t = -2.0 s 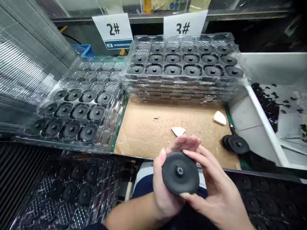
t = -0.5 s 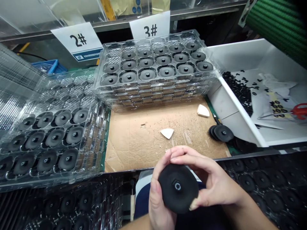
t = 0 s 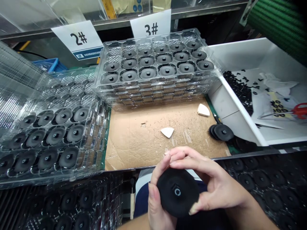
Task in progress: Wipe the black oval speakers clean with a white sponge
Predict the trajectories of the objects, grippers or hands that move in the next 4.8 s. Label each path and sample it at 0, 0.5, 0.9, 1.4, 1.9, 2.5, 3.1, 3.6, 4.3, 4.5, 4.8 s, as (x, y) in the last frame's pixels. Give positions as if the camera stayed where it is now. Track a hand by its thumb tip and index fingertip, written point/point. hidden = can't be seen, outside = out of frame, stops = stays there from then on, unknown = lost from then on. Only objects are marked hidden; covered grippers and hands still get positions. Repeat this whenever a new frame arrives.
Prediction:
black oval speaker: (177, 192) (178, 192) (192, 183) (164, 182) (130, 161) (128, 172) (155, 177) (154, 176) (153, 175) (155, 182) (158, 180)
white wedge sponge: (167, 132) (167, 132) (167, 132) (167, 132) (161, 138) (113, 164) (163, 169) (134, 170) (173, 155) (184, 151) (153, 173)
left hand: (149, 182)/(164, 161) (149, 182)/(161, 160) (164, 164)/(179, 152) (150, 172)/(173, 171) (118, 167)/(127, 150) (127, 177)/(134, 157) (142, 196)/(150, 157) unknown
right hand: (192, 225)/(174, 169) (192, 222)/(174, 166) (207, 205)/(182, 160) (173, 181)/(158, 162) (165, 141)/(160, 137) (127, 176)/(116, 172) (169, 179)/(156, 171) (161, 166)/(144, 166) (172, 161)/(165, 158) (180, 155)/(171, 146) (167, 172)/(149, 179)

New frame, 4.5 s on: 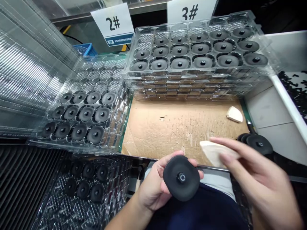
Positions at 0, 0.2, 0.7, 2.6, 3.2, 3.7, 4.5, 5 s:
black oval speaker: (181, 178) (179, 176) (174, 167) (190, 176) (190, 172) (178, 173) (181, 178) (181, 182)
white wedge sponge: (215, 153) (182, 168) (175, 152) (194, 141) (212, 154) (186, 190) (206, 164) (197, 163)
left hand: (174, 190)/(182, 153) (181, 177)/(181, 156) (174, 186)/(173, 146) (189, 184)/(190, 158) (192, 182)/(187, 152) (177, 186)/(178, 150) (172, 188)/(181, 154) (179, 186)/(186, 160)
right hand: (207, 157)/(198, 145) (199, 171)/(175, 173) (192, 173)/(178, 157) (200, 150)/(185, 143) (214, 160)/(203, 144) (196, 193)/(175, 186) (206, 160)/(198, 154) (193, 175)/(174, 178)

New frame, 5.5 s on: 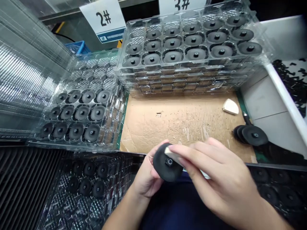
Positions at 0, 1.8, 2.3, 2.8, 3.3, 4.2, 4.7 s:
black oval speaker: (168, 162) hidden (165, 161) (156, 160) (163, 154) (176, 175) (184, 169)
white wedge sponge: (174, 155) (167, 144) (185, 155) (190, 143) (176, 140) stops
right hand: (187, 165)/(169, 158) (178, 156)/(163, 150) (186, 162)/(174, 148) (190, 143)/(184, 137) (184, 151)/(178, 145) (185, 183)/(182, 181) (196, 180)/(196, 176)

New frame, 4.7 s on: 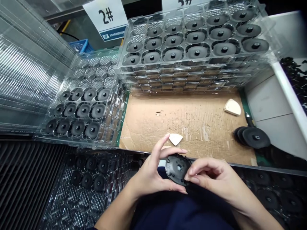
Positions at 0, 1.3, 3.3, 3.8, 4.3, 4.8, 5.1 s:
black oval speaker: (178, 169) (97, 80) hidden hidden hidden hidden (108, 79)
left hand: (186, 199)/(169, 135) (88, 70)/(92, 75) unknown
right hand: (188, 181)/(189, 176) (169, 118)/(163, 122) unknown

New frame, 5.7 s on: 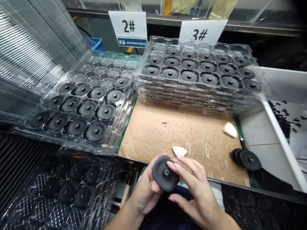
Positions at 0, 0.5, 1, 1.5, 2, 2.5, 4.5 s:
black oval speaker: (166, 173) (152, 163) (149, 162) (169, 180) (189, 189) (267, 189) hidden
left hand: (155, 188)/(165, 156) (140, 176)/(153, 148) (136, 174)/(153, 148) (153, 159)/(181, 169) (171, 161)/(197, 178) (165, 145)/(159, 137) (194, 180)/(198, 161)
right hand: (175, 195)/(176, 167) (169, 178)/(165, 157) (175, 184)/(164, 172) (167, 201)/(177, 161) (186, 211)/(198, 173) (260, 193)/(276, 185) (258, 202)/(240, 159)

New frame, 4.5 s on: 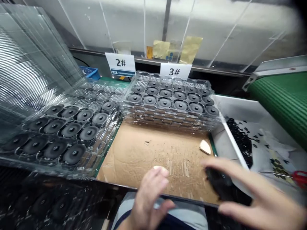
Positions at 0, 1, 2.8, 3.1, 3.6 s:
white wedge sponge: (159, 168) (158, 174) (175, 182) (171, 190) (163, 207)
black oval speaker: (220, 183) (132, 184) (175, 211) (170, 203) (158, 188)
left hand: (165, 202)/(163, 180) (122, 187)/(135, 172) (174, 218)/(177, 191) (167, 209)/(172, 182) (162, 203)/(160, 175)
right hand: (209, 218)/(197, 177) (156, 176)/(158, 169) (182, 188)/(170, 185) (177, 185)/(170, 180) (163, 201)/(149, 194)

